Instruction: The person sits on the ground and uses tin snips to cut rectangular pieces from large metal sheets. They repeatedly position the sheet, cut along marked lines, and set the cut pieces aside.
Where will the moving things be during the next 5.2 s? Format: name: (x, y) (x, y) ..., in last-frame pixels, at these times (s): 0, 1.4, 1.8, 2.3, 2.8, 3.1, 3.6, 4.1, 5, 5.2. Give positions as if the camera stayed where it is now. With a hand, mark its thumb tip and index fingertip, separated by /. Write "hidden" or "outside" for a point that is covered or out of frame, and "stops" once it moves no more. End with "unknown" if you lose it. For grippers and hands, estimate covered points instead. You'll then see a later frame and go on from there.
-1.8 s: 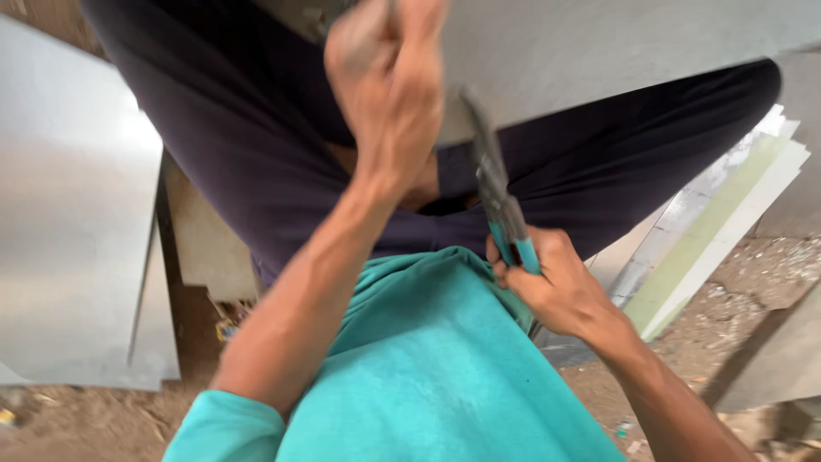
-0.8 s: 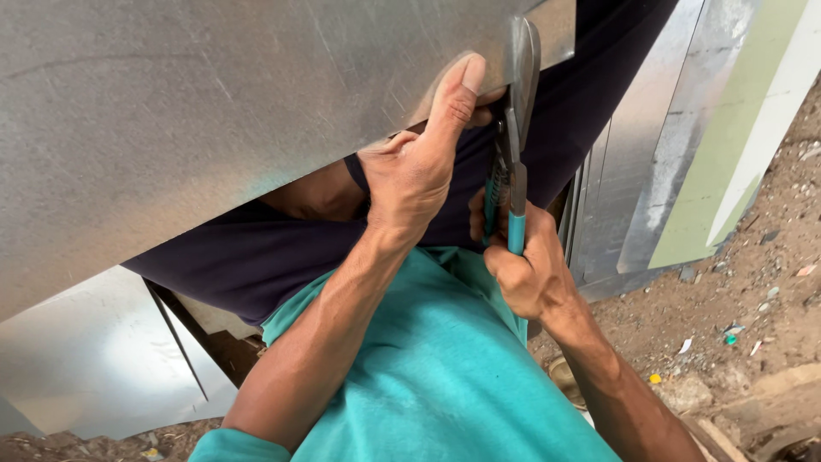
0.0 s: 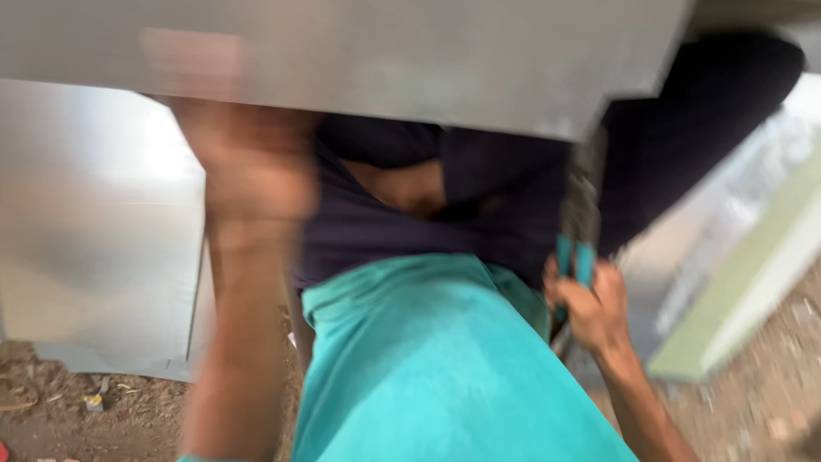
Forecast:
tin snips with teal handles: (581, 212) (455, 159) (525, 191) (535, 162) (539, 158) (556, 171) (529, 183) (447, 162) (583, 183) (577, 173)
galvanized metal sheet: (385, 58) (536, 17) (384, 54) (315, 79) (313, 75) (300, 62) (456, 33) (511, 9) (408, 49) (348, 80)
left hand: (257, 77)/(264, 29) (346, 27)/(344, 66) (359, 59)/(374, 123) (502, 95)/(500, 81) (509, 86)/(508, 72) (544, 60)/(540, 60) (182, 106)/(189, 66) (341, 117)/(348, 105) (475, 69)/(490, 92) (552, 84)/(555, 71)
right hand: (563, 281)/(555, 278) (469, 254)/(459, 254) (541, 277)/(515, 241) (512, 258)/(494, 200) (519, 235)/(512, 235) (545, 238)/(541, 232) (525, 271)/(515, 265) (472, 275)/(439, 214) (547, 277)/(525, 227) (536, 274)/(518, 219)

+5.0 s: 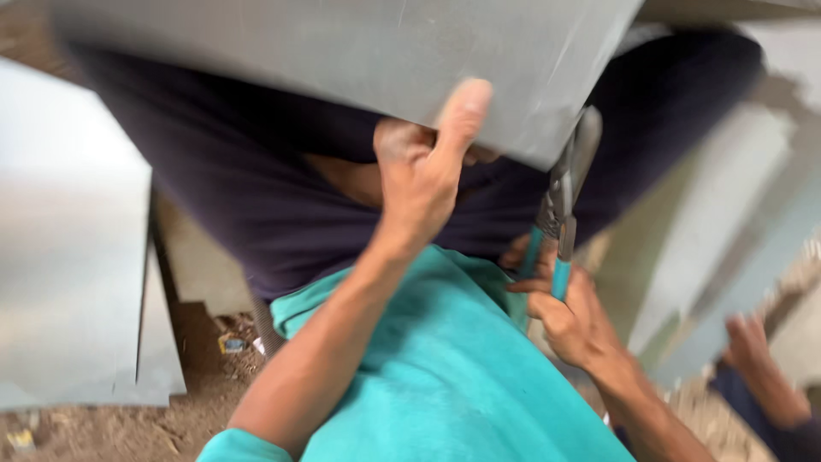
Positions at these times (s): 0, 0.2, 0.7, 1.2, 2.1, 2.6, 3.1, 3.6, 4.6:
tin snips with teal handles: (562, 203) (534, 197) (526, 184) (543, 173) (538, 134) (485, 25) (461, 59) (461, 126) (467, 102)
galvanized metal sheet: (385, 58) (304, 89) (288, 102) (293, 57) outside outside outside outside outside
stack of notched metal sheets: (74, 244) (74, 244) (74, 244) (74, 244) (74, 244) (74, 244) (74, 244) (28, 363) (55, 389)
left hand: (468, 91)/(480, 113) (539, 108)/(538, 93) (541, 123)/(539, 103) (504, 77)/(502, 97) (320, 209)/(301, 124) unknown
right hand: (530, 295)/(505, 244) (517, 291)/(496, 235) (514, 275)/(497, 241) (554, 254)/(554, 241) (506, 279)/(484, 261) (469, 235)/(437, 215) (459, 245)/(432, 229) (469, 242)/(475, 221) (168, 254)/(172, 237)

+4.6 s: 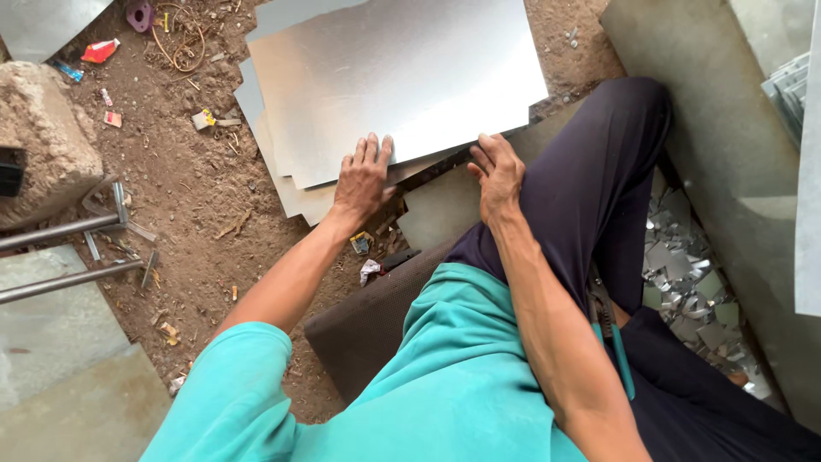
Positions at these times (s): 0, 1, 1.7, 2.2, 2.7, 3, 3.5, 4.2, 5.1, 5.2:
tin snips with teal handles: (608, 331) (608, 331) (608, 331) (608, 331) (596, 312) (592, 323) (681, 391) (654, 408) (654, 420) (654, 419)
galvanized metal sheet: (809, 193) (809, 193) outside outside outside outside (722, 13) stops
stack of notched metal sheets: (391, 90) (442, 88) stops
left hand: (389, 177)/(386, 134) (629, 187)/(620, 168) outside outside outside outside unknown
right hand: (488, 142)/(484, 138) (719, 255)/(682, 221) outside outside (651, 365)/(692, 372) (646, 394)/(680, 399) outside outside/(744, 443) outside/(766, 448) outside/(762, 457)

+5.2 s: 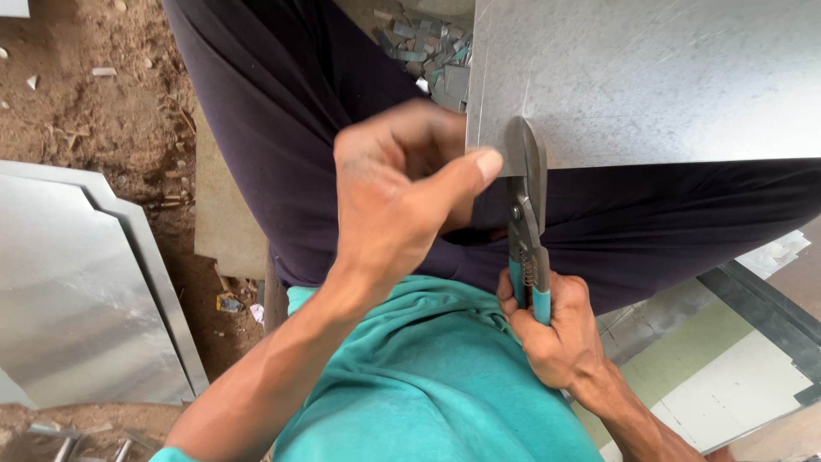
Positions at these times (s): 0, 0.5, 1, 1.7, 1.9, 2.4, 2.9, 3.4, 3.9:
tin snips with teal handles: (527, 225) (593, 264) (591, 251) (619, 244) (642, 266) (540, 234) (512, 211) (513, 202) (577, 252)
galvanized metal sheet: (648, 80) (548, 96) (506, 88) (574, 113) (517, 115) (628, 125) (554, 96) (564, 107) (480, 58)
left hand: (495, 125)/(490, 143) (517, 156)/(500, 190) (606, 189)/(597, 171) (714, 168)/(688, 152) (646, 212)/(633, 181) (444, 151)/(451, 147) (442, 151)/(445, 144) (434, 73)/(427, 117) (604, 171)/(600, 160)
right hand: (521, 314)/(508, 309) (589, 354)/(561, 298) (552, 342)/(538, 273) (609, 316)/(603, 301) (586, 330)/(578, 319) (533, 341)/(509, 302) (503, 326)/(475, 263) (509, 300)/(505, 298) (539, 339)/(525, 280)

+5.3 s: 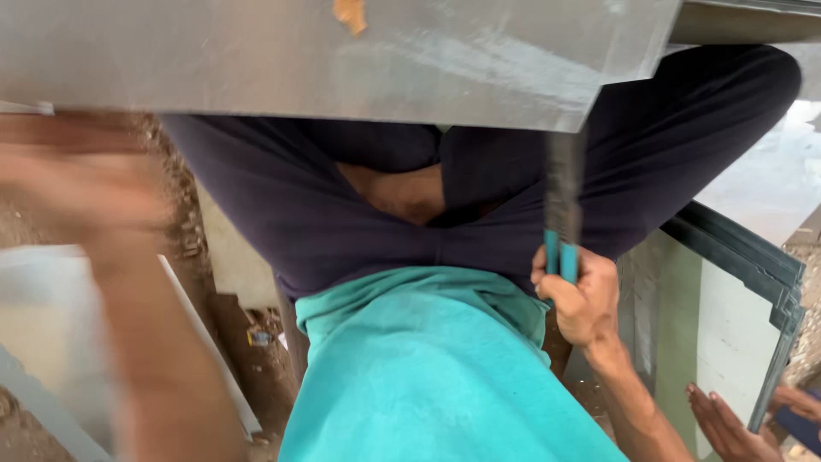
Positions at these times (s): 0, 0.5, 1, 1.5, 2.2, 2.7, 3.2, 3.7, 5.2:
tin snips with teal handles: (562, 205) (460, 196) (414, 161) (435, 154) (525, 182) (534, 168) (585, 197) (509, 188) (552, 182)
galvanized metal sheet: (333, 58) (411, 26) (371, 12) (411, 22) (299, 88) (291, 94) (282, 92) (431, 41) (304, 56)
left hand: (175, 95)/(193, 75) (296, 124)/(310, 106) (287, 120)/(300, 112) (277, 24)/(282, 22) (496, 109)/(490, 90) (502, 111)/(500, 93) (527, 97)/(518, 86) (264, 146)/(290, 130) (492, 80)/(497, 72)
right hand: (549, 274)/(542, 266) (478, 300)/(448, 260) (436, 268)/(405, 222) (454, 257)/(455, 259) (509, 282)/(488, 224) (509, 267)/(493, 251) (547, 249)/(540, 240) (527, 279)/(517, 272) (514, 275)/(495, 224)

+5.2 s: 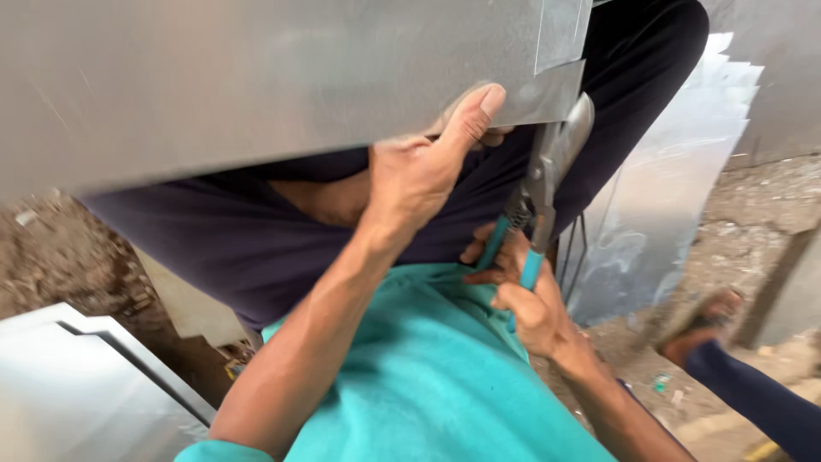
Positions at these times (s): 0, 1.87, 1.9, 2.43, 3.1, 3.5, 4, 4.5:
tin snips with teal handles: (540, 203) (235, 224) (226, 227) (259, 239) (271, 238) (271, 230) (410, 144) (433, 188)
galvanized metal sheet: (282, 80) hidden hidden outside outside outside outside outside
right hand: (505, 297)/(483, 242) (337, 319)/(309, 312) (332, 322)/(303, 315) (333, 313)/(312, 305) (342, 308)/(328, 302) (338, 294)/(323, 289) (434, 236)/(415, 220) (457, 288)/(430, 258)

